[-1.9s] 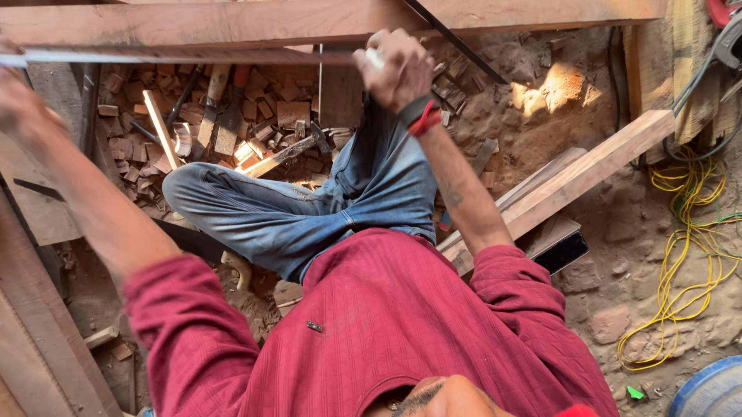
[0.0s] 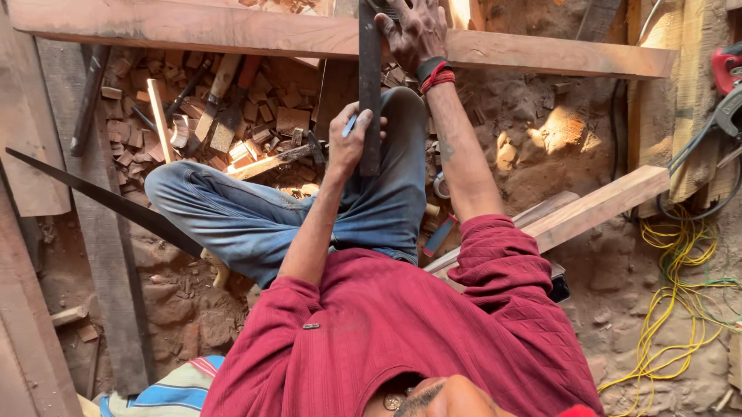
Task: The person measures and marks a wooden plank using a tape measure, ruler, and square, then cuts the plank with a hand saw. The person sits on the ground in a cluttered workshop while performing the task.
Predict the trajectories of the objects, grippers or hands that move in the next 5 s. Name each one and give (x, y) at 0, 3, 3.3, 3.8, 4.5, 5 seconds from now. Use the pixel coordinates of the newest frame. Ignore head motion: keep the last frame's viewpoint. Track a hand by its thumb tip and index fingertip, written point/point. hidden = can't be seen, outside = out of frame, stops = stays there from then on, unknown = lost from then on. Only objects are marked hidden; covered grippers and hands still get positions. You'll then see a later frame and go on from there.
black try square: (370, 75) (395, 40) (485, 30) (386, 62) (379, 66) (379, 65)
blue pen: (350, 125) (253, 33) (229, 73) (259, 148) (263, 155) (288, 127)
left hand: (366, 113)/(371, 107) (255, 29)/(263, 11) (252, 71)/(236, 51) (274, 143)/(266, 131) (277, 148)/(269, 137) (310, 124)/(297, 108)
right hand: (374, 10)/outside outside (512, 8)/outside (396, 80)/(399, 45) (401, 79)/(391, 46) (402, 80)/(391, 49)

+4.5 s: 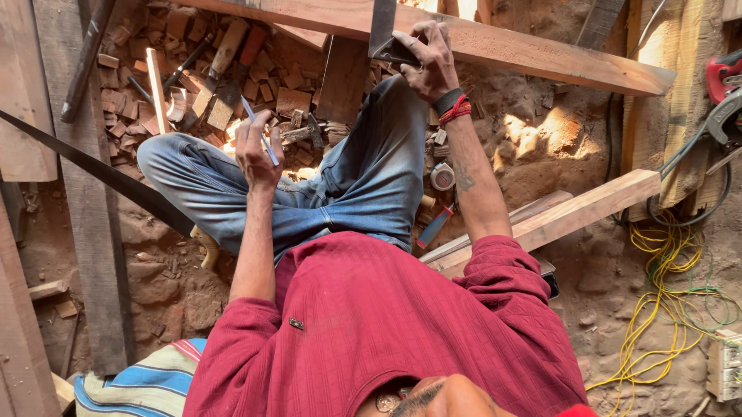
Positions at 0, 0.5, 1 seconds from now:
blue pen: (260, 131) (286, 102) (337, 39)
left hand: (274, 125)/(267, 113) (309, 100)/(297, 83) (346, 28)/(343, 21)

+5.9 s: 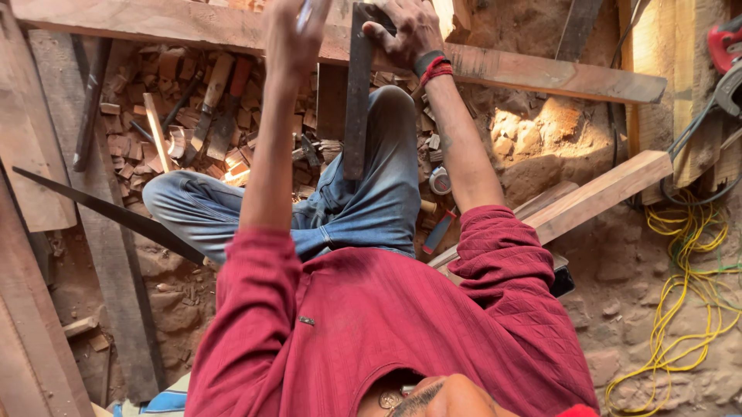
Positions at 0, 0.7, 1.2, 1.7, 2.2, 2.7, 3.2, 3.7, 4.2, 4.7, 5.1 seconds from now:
long wooden plank: (336, 42) (336, 42) (336, 42) (314, 46) (286, 4) outside (306, 3) (314, 4) (312, 5) (308, 2) (306, 2)
black try square: (359, 81) (484, 134) (491, 159) stops
blue pen: (305, 14) (267, 147) stops
hand saw: (125, 218) (125, 218) (144, 232) (124, 247) (160, 294) (293, 77) (306, 66) (305, 31) (306, 14) (306, 31) (300, 84)
left hand: outside (197, 187)/(169, 175) (227, 244)/(174, 254) (185, 275)/(176, 291) (166, 285)/(149, 296) (302, 146)/(280, 116) (313, 133)/(292, 101) (313, 107)/(292, 74) (319, 66)/(297, 28) (313, 111)/(293, 73) (302, 213)/(285, 187)
right hand: (360, 16)/outside (523, 133)/(522, 157) (421, 103)/(453, 71) (379, 37)/(355, 8) outside (348, 7)/outside (345, 11)/outside (348, 9)/outside (324, 18)/outside (334, 16)/outside (321, 20)/outside

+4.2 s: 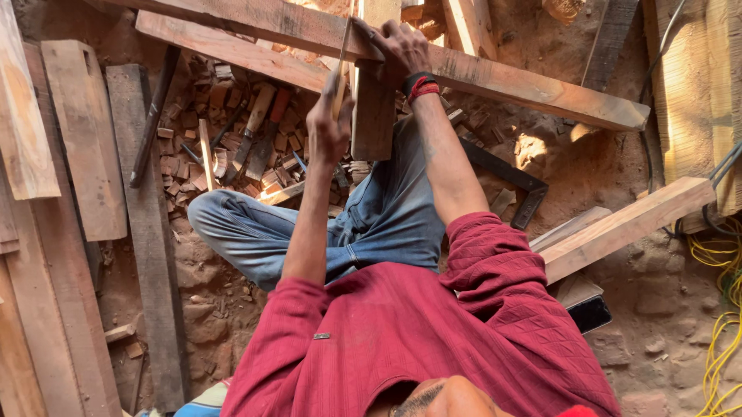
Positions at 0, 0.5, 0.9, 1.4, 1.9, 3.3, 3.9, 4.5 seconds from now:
hand saw: (344, 49) (345, 64) (336, 111) (352, 23) (339, 109) (336, 141) (331, 166) (334, 117)
left hand: (354, 94)/(336, 61) (348, 135)/(332, 101) (333, 230)/(319, 204) (356, 74)/(341, 38) (341, 197)/(326, 172) (335, 240)/(322, 216) (326, 275)/(311, 251) (332, 210)/(321, 185)
right hand: (360, 52)/(351, 8) (369, 50)/(349, 4) (357, 54)/(354, 5) (373, 39)/outside (377, 42)/(369, 4) (386, 41)/(376, 17) (384, 49)/(378, 24) (358, 56)/(374, 19)

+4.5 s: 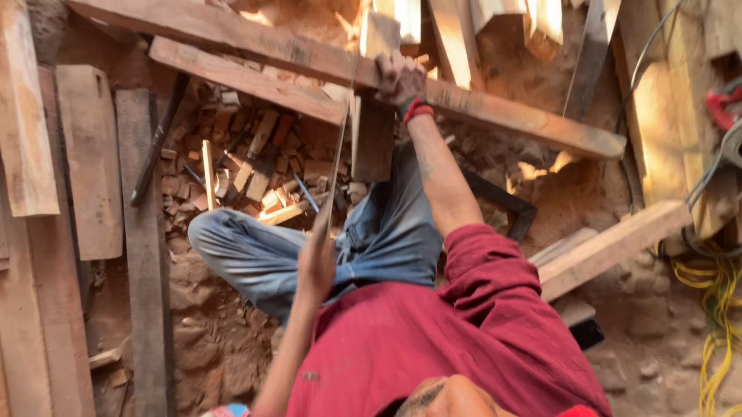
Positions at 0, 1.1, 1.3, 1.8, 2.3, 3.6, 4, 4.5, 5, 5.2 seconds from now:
long wooden plank: (350, 70) (354, 62) (353, 62) (355, 59) stops
hand saw: (341, 139) (353, 92) (336, 171) (354, 75) outside (364, 38) (337, 153) (365, 36) (371, 1) (365, 34)
left hand: (336, 228)/(326, 203) (343, 203)/(337, 170) (330, 289)/(312, 261) (344, 186)/(335, 153) (364, 82)/(354, 43) (354, 124)/(349, 88) (331, 260)/(313, 233) (351, 135)/(345, 100) (358, 112)/(349, 76) (350, 140)/(344, 111)
right hand: (360, 86)/(376, 54) (374, 78)/(391, 50) (382, 72)/(387, 61) (377, 75)/(381, 44) (379, 73)/(378, 43) (381, 69)/(381, 52) (368, 75)/(381, 44) (371, 77)/(380, 46) (373, 64)/(377, 44) (369, 74)/(382, 44)

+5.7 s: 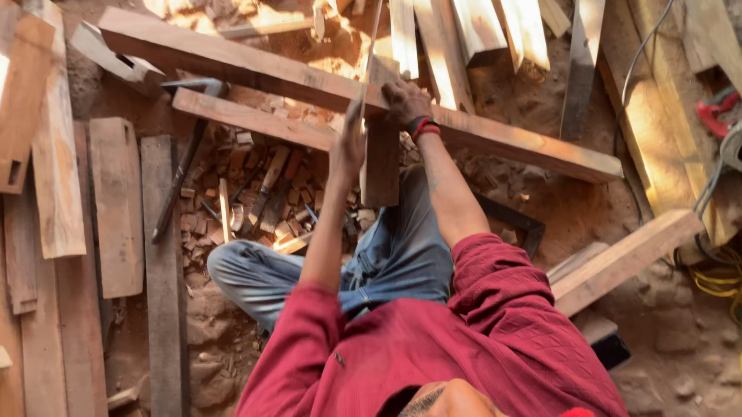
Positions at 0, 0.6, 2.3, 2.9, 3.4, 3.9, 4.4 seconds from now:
hand saw: (372, 44) (366, 73) (354, 133) (364, 92) (370, 54) (352, 154) (346, 186)
left hand: (366, 125)/(358, 95) (357, 175)/(353, 145) (343, 229)/(340, 202) (355, 190)/(350, 159) (363, 144)/(356, 113) (345, 251)/(338, 223) (338, 287)/(328, 257)
right hand: (379, 97)/(378, 79) (379, 109)/(379, 82) stops

